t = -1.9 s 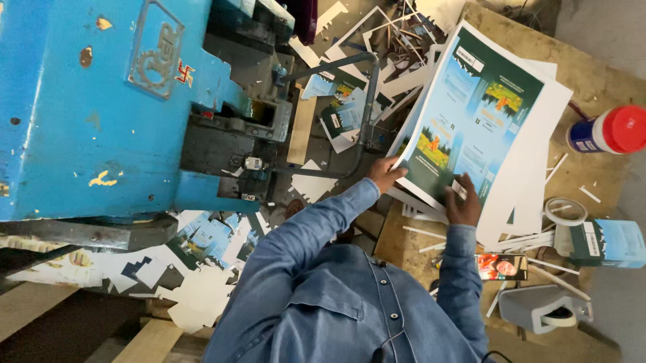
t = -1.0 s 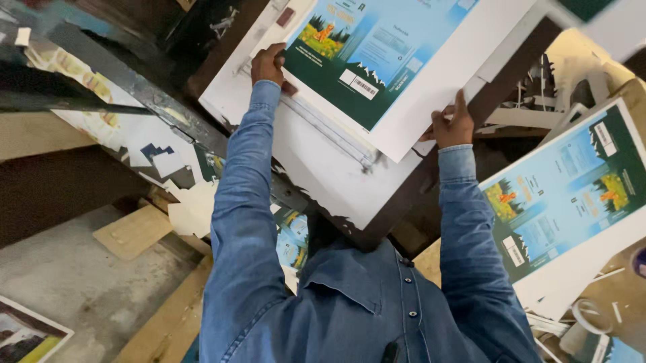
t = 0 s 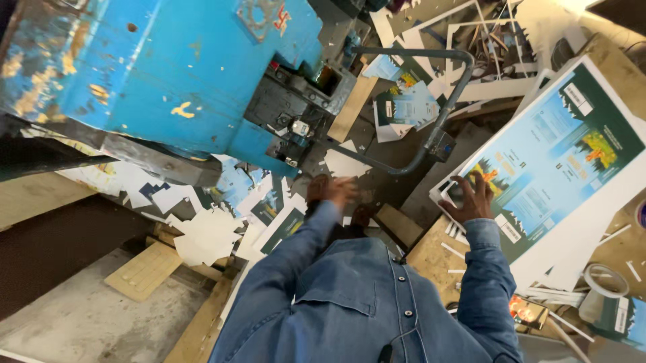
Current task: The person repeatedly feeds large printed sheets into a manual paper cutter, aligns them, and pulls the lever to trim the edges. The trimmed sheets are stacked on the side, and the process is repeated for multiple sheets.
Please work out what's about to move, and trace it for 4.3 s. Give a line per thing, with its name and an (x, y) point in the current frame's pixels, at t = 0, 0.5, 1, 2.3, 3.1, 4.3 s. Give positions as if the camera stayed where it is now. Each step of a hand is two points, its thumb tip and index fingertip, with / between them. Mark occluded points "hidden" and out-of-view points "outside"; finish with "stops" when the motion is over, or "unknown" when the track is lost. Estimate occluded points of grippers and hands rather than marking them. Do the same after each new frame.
printed carton sheet: (545, 166) (557, 160) (487, 109) hidden hidden hidden
printed carton sheet: hidden hidden (565, 175) (565, 175) (604, 188) (560, 176)
left hand: (351, 172)/(358, 168) (493, 191)/(482, 179) (346, 176)/(346, 143) (366, 172)/(374, 172) (449, 192)/(432, 168) (459, 187)/(452, 157)
right hand: (441, 202)/(454, 176) (503, 221)/(527, 210) (515, 200)/(541, 179) (447, 192)/(453, 175) (467, 203)/(482, 190) (513, 237)/(556, 261)

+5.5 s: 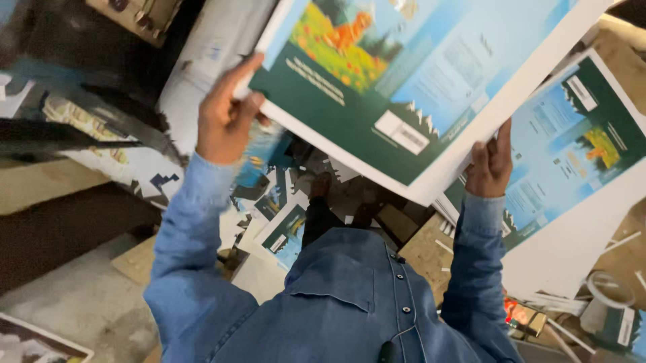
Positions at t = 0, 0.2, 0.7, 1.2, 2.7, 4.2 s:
printed carton sheet: (424, 55) (358, 31) (323, 47) hidden (296, 112) hidden
printed carton sheet: (560, 161) (560, 161) (560, 161) (549, 168) (369, 34) hidden
printed carton sheet: hidden hidden hidden hidden (534, 152) (560, 169)
left hand: (257, 100)/(253, 65) (225, 39)/(212, 12) (223, 76)/(218, 58) (202, 193)/(199, 182) (249, 58)/(234, 35) (460, 173)/(458, 174)
right hand: (479, 146)/(507, 117) (435, 75)/(485, 38) (417, 88)/(417, 69) (430, 202)/(443, 173) (425, 108)/(455, 77) (437, 193)/(462, 162)

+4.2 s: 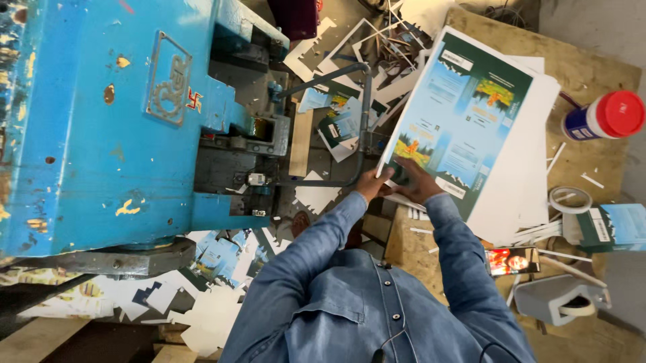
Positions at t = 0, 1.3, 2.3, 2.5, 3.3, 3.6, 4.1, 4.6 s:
printed carton sheet: (464, 126) (160, 112) hidden hidden hidden hidden hidden hidden
printed carton sheet: hidden (433, 122) (449, 143) (446, 124) (439, 145) (442, 158) (422, 173) (419, 158)
left hand: (397, 162)/(399, 164) (76, 242)/(65, 234) (389, 114)/(375, 106) (379, 127)/(374, 126) (380, 247)/(387, 240) (342, 197)/(324, 177) (321, 203)/(322, 190) (329, 197)/(328, 179)
right hand: (389, 188)/(395, 153) (357, 141)/(357, 119) (409, 242)/(406, 235) (388, 246)/(379, 227) (451, 211)/(463, 200) (468, 241)/(481, 229) (438, 253)/(459, 244) (448, 226)/(435, 206)

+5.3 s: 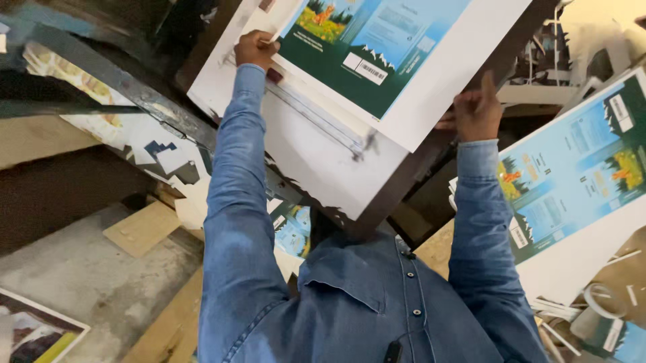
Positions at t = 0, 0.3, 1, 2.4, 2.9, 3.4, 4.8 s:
printed carton sheet: (389, 35) (363, 36) hidden (544, 14) hidden hidden hidden
printed carton sheet: (565, 176) (565, 176) (576, 193) (392, 21) outside stops
printed carton sheet: hidden hidden hidden (570, 168) (570, 168) (568, 176) (384, 1)
left hand: (284, 35)/(276, 23) (253, 30)/(252, 26) (299, 156)/(299, 153) (272, 43)/(273, 20) (134, 88)/(126, 81) (376, 144)/(379, 144) (261, 41)/(266, 22)
right hand: (459, 98)/(489, 74) (450, 104)/(454, 85) (447, 199)/(461, 178) (437, 83)/(471, 52) (467, 146)/(489, 121) (455, 185)/(468, 163) (433, 84)/(449, 60)

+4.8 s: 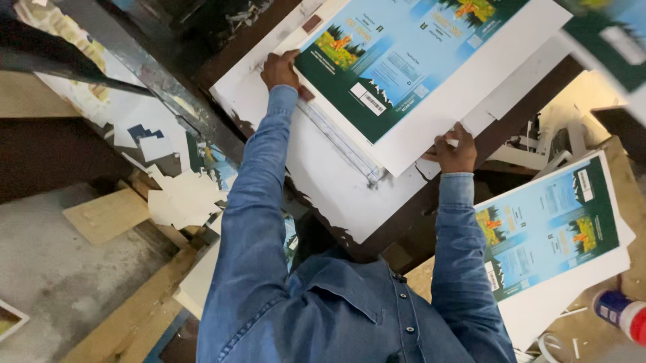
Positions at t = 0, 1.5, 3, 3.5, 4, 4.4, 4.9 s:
printed carton sheet: (545, 232) (580, 252) hidden hidden (359, 34) hidden hidden
printed carton sheet: hidden (580, 259) (548, 234) (575, 250) (587, 212) (448, 79) (354, 40)
left hand: (291, 60)/(300, 45) (461, 248)/(467, 245) (269, 163)/(267, 159) (479, 238)/(476, 234) (390, 203)/(422, 189) (317, 67)/(324, 39) (225, 33)/(221, 16)
right hand: (439, 134)/(456, 117) (491, 294)/(502, 291) (430, 237)/(453, 212) (469, 253)/(495, 245) (473, 262)/(493, 243) (459, 151)/(497, 133) (473, 163)/(482, 148)

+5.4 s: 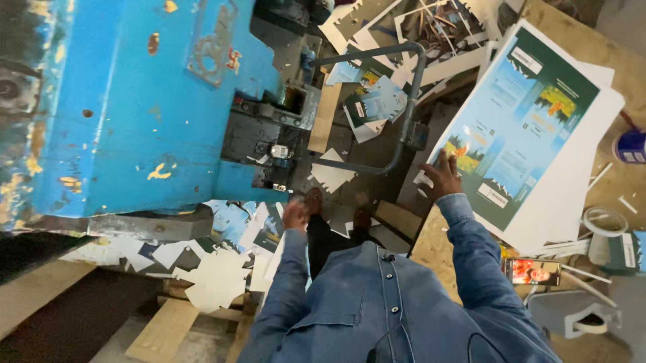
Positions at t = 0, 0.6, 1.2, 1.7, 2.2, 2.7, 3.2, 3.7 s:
printed carton sheet: (520, 126) (512, 133) (337, 62) (240, 70) (218, 71) (189, 72) (153, 73) (153, 73)
printed carton sheet: hidden (534, 120) (534, 120) (534, 120) (511, 125) (510, 122) (475, 113) (451, 120)
left hand: (302, 191)/(299, 186) (437, 190)/(441, 180) (218, 129)/(194, 106) (168, 130)/(155, 108) (197, 251)/(193, 249) (453, 165)/(449, 161) (373, 199)/(375, 172) (370, 230)/(370, 197)
right hand: (417, 185)/(416, 160) (505, 206)/(519, 198) (416, 111)/(442, 81) (328, 101)/(323, 73) (423, 189)/(427, 156) (439, 174)/(455, 144) (497, 178)/(490, 158) (532, 191)/(553, 171)

